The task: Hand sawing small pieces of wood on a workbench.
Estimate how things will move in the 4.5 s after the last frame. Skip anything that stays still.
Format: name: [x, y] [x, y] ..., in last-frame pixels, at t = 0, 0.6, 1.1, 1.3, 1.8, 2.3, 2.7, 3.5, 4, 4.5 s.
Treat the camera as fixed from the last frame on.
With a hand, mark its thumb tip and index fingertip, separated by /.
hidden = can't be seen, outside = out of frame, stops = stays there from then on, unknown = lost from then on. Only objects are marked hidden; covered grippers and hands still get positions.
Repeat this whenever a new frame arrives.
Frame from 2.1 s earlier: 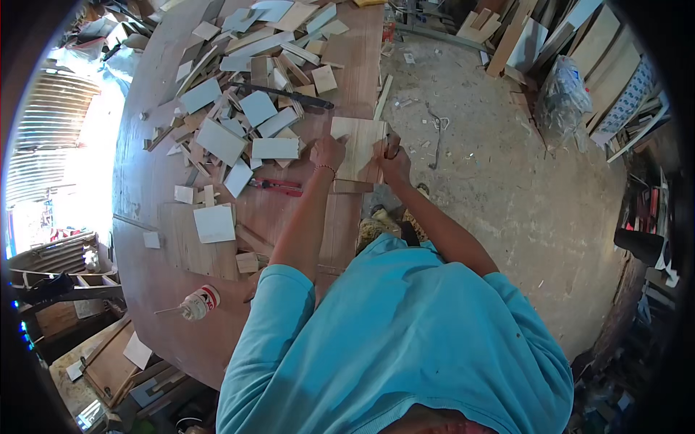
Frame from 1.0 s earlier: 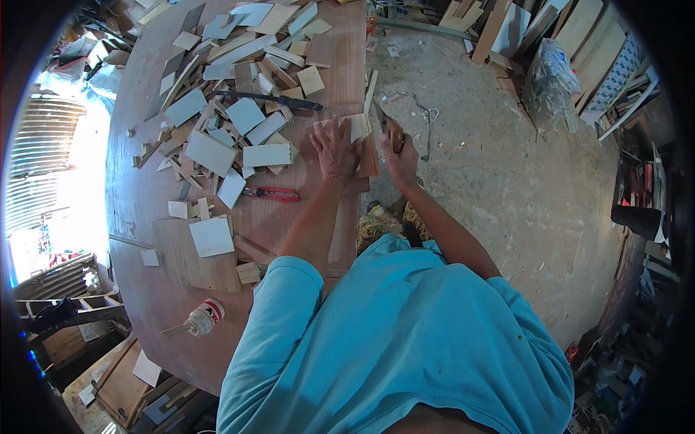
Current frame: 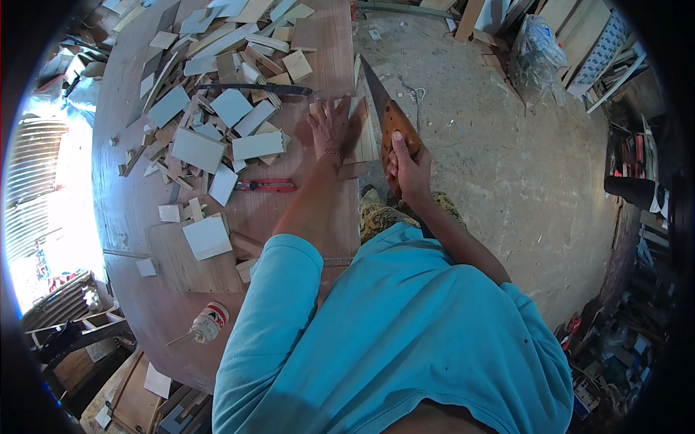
hand saw with wooden handle: [391, 115] [390, 118] [396, 113] [395, 113] [393, 93] [385, 112] [384, 116] [398, 108] [389, 115] [384, 119]
square wooden board with one white face: [346, 131] [344, 130] [342, 132] [341, 128] [342, 106] [342, 128] stops
left hand: [356, 118]/[346, 97] [355, 116]/[345, 95] [349, 105]/[333, 98] [347, 101]/[331, 97] [348, 102]/[336, 96] [353, 162]/[350, 152] [344, 129]/[337, 111] [355, 120]/[351, 100] [356, 119]/[354, 98] [356, 119]/[359, 99]
right hand: [397, 133]/[395, 152] [390, 144]/[387, 155] [371, 137]/[387, 134] [376, 132]/[388, 127] [383, 105]/[385, 103] [371, 130]/[381, 126] [372, 136]/[379, 133] [402, 132]/[405, 137] [387, 152]/[395, 150] [382, 158]/[393, 157]

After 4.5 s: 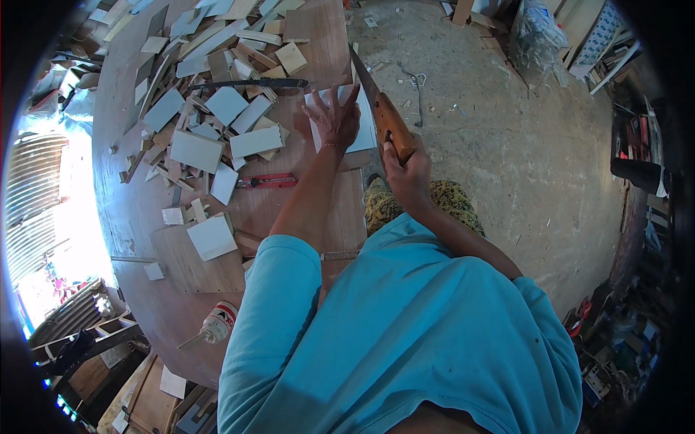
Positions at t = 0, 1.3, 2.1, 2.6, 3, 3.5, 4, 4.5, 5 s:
hand saw with wooden handle: [383, 106] [391, 101] [382, 107] [381, 105] [380, 108] [379, 108] [377, 101] [384, 83] [376, 97]
right hand: [384, 147]/[394, 145] [390, 141]/[395, 140] [382, 149]/[389, 149] [383, 149]/[389, 150] [381, 152]/[389, 153] [382, 147]/[384, 148] [378, 131]/[387, 136] [385, 118]/[392, 123] [380, 127]/[389, 131]

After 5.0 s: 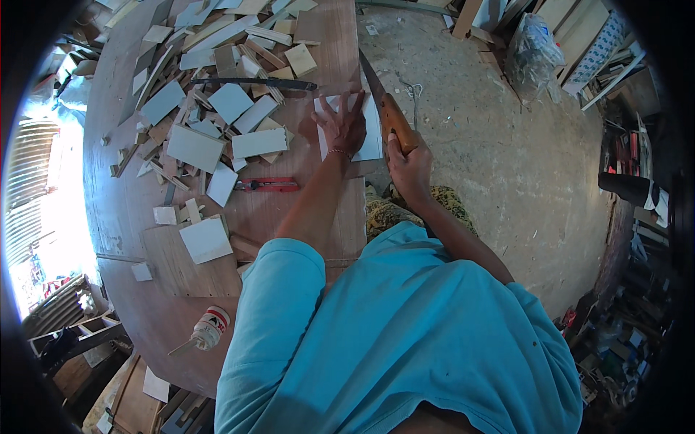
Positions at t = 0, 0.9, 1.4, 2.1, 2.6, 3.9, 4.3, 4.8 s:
left hand: [359, 117]/[361, 93] [360, 116]/[364, 96] [358, 117]/[362, 96] [362, 118]/[362, 96] [360, 123]/[356, 98] [367, 133]/[367, 112] [367, 128]/[364, 102] [361, 124]/[360, 99]
right hand: [390, 137]/[397, 141] [387, 130]/[395, 131] [388, 136]/[393, 140] [385, 121]/[392, 125] [386, 139]/[396, 142] [389, 126]/[392, 138] [392, 132]/[393, 142] [388, 132]/[392, 140]

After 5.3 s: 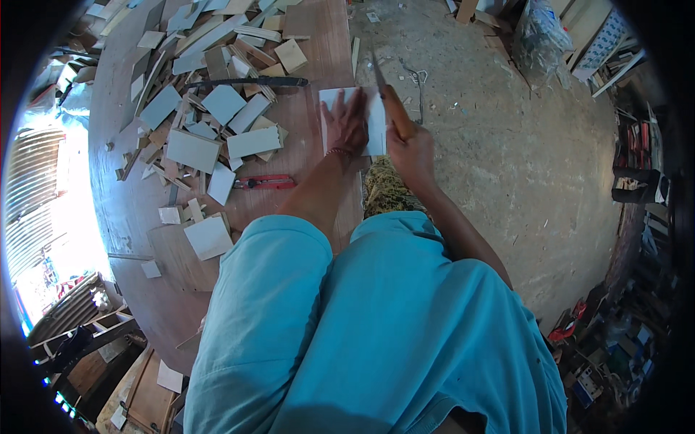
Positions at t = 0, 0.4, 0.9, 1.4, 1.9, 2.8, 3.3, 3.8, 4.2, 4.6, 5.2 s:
hand saw with wooden handle: [390, 98] [390, 97] [386, 92] [380, 94] [376, 88] [378, 87] [387, 90] [376, 87] [384, 77] [380, 72] [381, 92]
square wooden board with one white face: [353, 122] [354, 122] [347, 118] [345, 117] [335, 111] [337, 107] [347, 110] [342, 104] [341, 102] [344, 105] [339, 109]
left hand: [359, 118]/[361, 92] [364, 108]/[363, 90] [356, 85]/[351, 75] [351, 76]/[346, 77] [343, 66]/[335, 65] [353, 96]/[352, 75] [357, 99]/[360, 77] [357, 93]/[357, 74] stops
right hand: [385, 125]/[393, 132] [389, 128]/[395, 134] [385, 127]/[393, 136] [380, 130]/[386, 136] [372, 125]/[379, 127] [373, 122]/[382, 128] [382, 121]/[387, 132] [373, 123]/[382, 126] [377, 121]/[386, 125] [376, 104]/[383, 110] [380, 113]/[387, 121]

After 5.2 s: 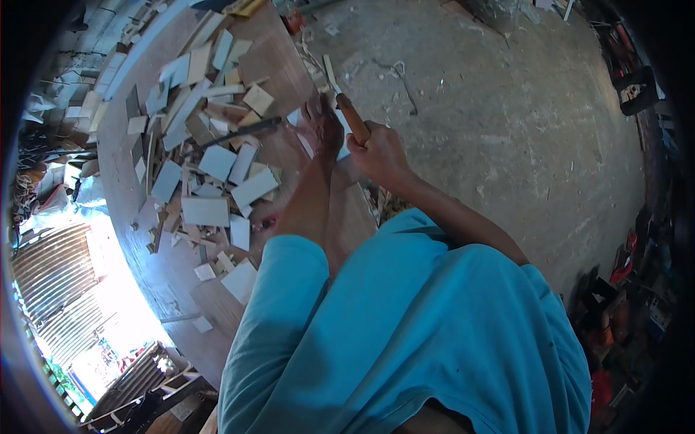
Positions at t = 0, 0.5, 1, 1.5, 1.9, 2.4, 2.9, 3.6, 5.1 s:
hand saw with wooden handle: [343, 102] [348, 102] [337, 88] [337, 93] [341, 95] [345, 101] [350, 103] [348, 108] [344, 96]
right hand: [350, 122]/[361, 126] [350, 130]/[362, 133] [344, 117]/[353, 118] [347, 126]/[356, 127] [348, 129]/[357, 126] [354, 135]/[362, 131] [363, 136]/[373, 138] [362, 136]/[375, 140] [351, 124]/[363, 127]

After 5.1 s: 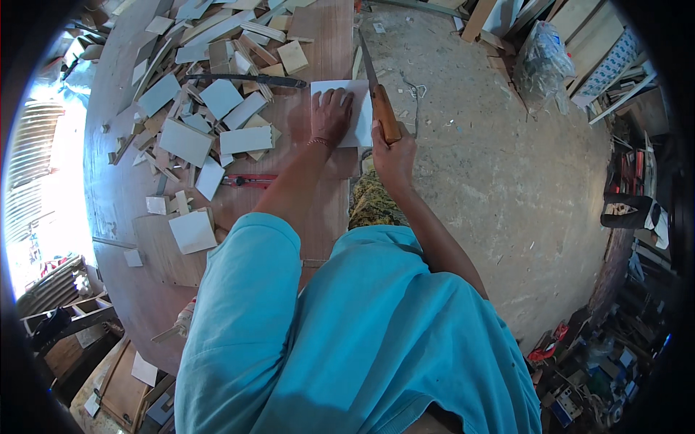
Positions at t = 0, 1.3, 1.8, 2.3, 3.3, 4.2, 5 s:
hand saw with wooden handle: [379, 97] [375, 107] [375, 105] [371, 78] [371, 71] [381, 69] [381, 71]
square wooden board with one white face: [342, 114] [338, 126] [342, 124] [336, 98] [335, 93] [343, 99] [343, 97]
left hand: [350, 112]/[349, 94] [358, 129]/[343, 105] [357, 164]/[349, 130] [354, 132]/[346, 104] [345, 104]/[328, 79] [357, 92]/[357, 70] [371, 125]/[337, 89]
right hand: [373, 124]/[381, 132] [377, 140]/[377, 145] [373, 139]/[379, 146] [363, 104]/[372, 112] [359, 99]/[368, 107] [381, 88]/[391, 101] [377, 97]/[386, 104]

